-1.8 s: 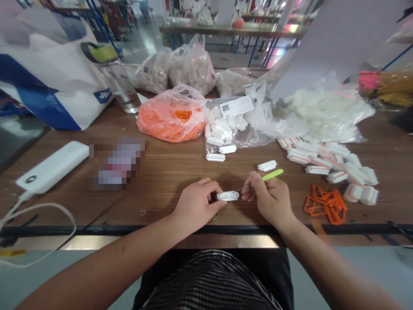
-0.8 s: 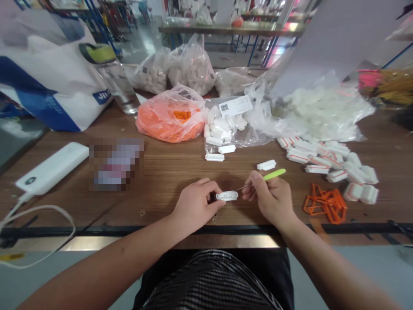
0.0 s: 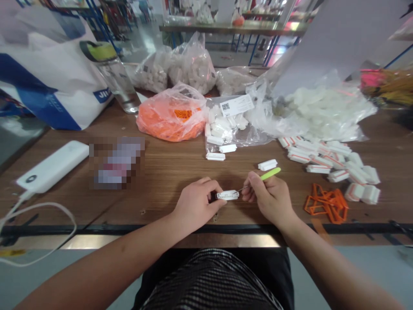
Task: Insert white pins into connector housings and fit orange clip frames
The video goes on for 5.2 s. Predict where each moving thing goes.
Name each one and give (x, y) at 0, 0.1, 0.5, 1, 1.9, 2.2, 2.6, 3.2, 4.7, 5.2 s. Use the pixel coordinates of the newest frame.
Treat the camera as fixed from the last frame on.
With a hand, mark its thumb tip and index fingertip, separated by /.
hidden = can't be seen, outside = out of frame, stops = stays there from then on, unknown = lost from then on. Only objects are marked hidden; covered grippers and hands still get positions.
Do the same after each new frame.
green-handled pick tool: (267, 176) (267, 176) (263, 187) (270, 176) (268, 177) (266, 175) (271, 176) (267, 175) (271, 179) (277, 184)
right hand: (248, 172)/(245, 188) (247, 172)/(244, 189) (243, 183)/(241, 197) (250, 171)/(246, 188) (249, 174)/(244, 192) (246, 173)/(242, 189) (250, 173)/(246, 191) (248, 171)/(244, 187) (251, 174)/(245, 190) (254, 178)/(247, 193)

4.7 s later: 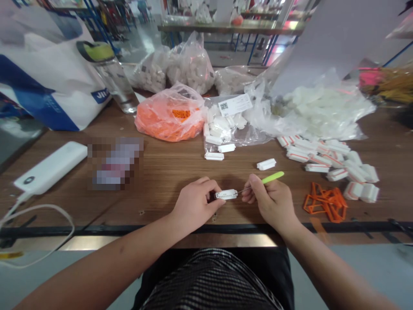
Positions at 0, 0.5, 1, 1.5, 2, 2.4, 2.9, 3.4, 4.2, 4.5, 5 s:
green-handled pick tool: (269, 178) (275, 183) (272, 176) (270, 175) (277, 181) (270, 179) (274, 178) (271, 178) (273, 178) (279, 176) (269, 181)

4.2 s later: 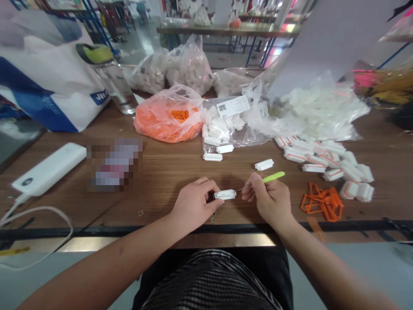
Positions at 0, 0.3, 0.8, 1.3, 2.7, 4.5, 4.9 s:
white connector housing: (225, 195) (225, 195) (225, 195) (225, 195) (225, 196) (224, 195) (223, 187)
left hand: (221, 199)/(218, 199) (221, 200)/(218, 199) (221, 200)/(219, 199) (221, 199)/(219, 198) (221, 199)/(218, 198) (226, 198)/(228, 193) (226, 191)/(226, 186)
right hand: (251, 172)/(244, 188) (254, 171)/(248, 187) (247, 177)/(242, 191) (249, 175)/(243, 190) (248, 173)/(244, 192) (280, 173)/(270, 167) (321, 182)/(321, 183)

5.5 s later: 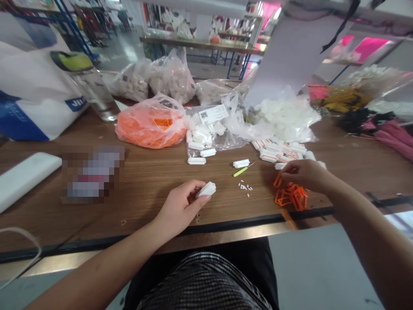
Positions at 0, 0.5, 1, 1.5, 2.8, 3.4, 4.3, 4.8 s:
white connector housing: (207, 190) (215, 199) (208, 194) (212, 195) (209, 195) (209, 196) (205, 197) (205, 198)
orange clip frame: (278, 180) (247, 172) (213, 193) (218, 198) (213, 197) (213, 196) (207, 199) (206, 200)
left hand: (208, 196)/(209, 190) (218, 200)/(220, 194) (214, 195)/(214, 190) (218, 203)/(216, 192) (215, 203)/(214, 192) (217, 204)/(215, 193) (205, 189)/(209, 189) (205, 191)/(209, 190)
right hand: (280, 177)/(283, 178) (249, 177)/(248, 177) (222, 206)/(213, 206) (219, 196)/(216, 194) (213, 195)/(214, 196) (212, 199)/(213, 195) (211, 207)/(208, 203) (214, 210)/(211, 211)

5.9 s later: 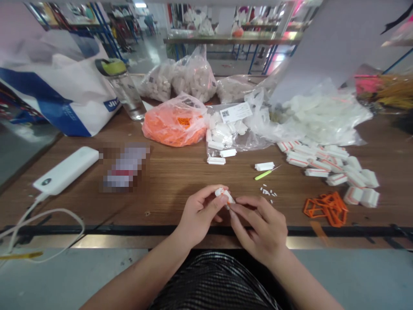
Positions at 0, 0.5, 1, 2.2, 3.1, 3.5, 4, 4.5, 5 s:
white connector housing: (225, 195) (225, 192) (225, 194) (237, 207) hidden hidden hidden hidden hidden
orange clip frame: (225, 196) (223, 193) (225, 195) (236, 206) hidden hidden hidden hidden hidden
white connector housing: (265, 166) (265, 166) (265, 166) (265, 166) (265, 166) (264, 164) (236, 184) (226, 195) (227, 196)
left hand: (227, 195)/(228, 189) (224, 194)/(226, 183) (223, 194)/(225, 178) (235, 211)/(249, 200) (239, 211)/(242, 207) (238, 211)/(241, 209) (227, 195)/(225, 180) (220, 199)/(228, 193) (221, 201)/(225, 190)
right hand: (235, 213)/(229, 206) (234, 213)/(226, 205) (238, 202)/(235, 204) (243, 196)/(240, 202) (345, 140)/(345, 148) (267, 166)/(257, 162) (238, 189)/(233, 183) (234, 206)/(223, 199) (277, 191)/(271, 194)

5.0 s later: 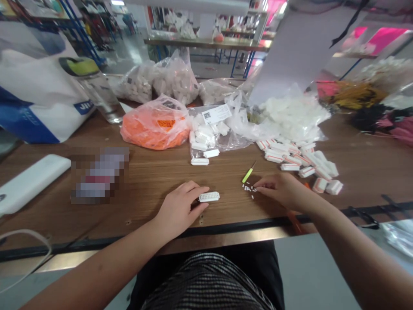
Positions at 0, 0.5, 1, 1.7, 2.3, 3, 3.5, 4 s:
white connector housing: (209, 197) (208, 197) (200, 200) (202, 200) (208, 196) (208, 196) (208, 196) (203, 198)
left hand: (206, 202)/(210, 191) (204, 204)/(207, 192) (204, 204)/(204, 201) stops
right hand: (258, 188)/(254, 191) (256, 190)/(258, 195) (210, 196)/(208, 200) (209, 198)/(205, 201) (251, 181)/(251, 186) (248, 182)/(247, 186) (249, 183)/(252, 190) (206, 195)/(207, 200)

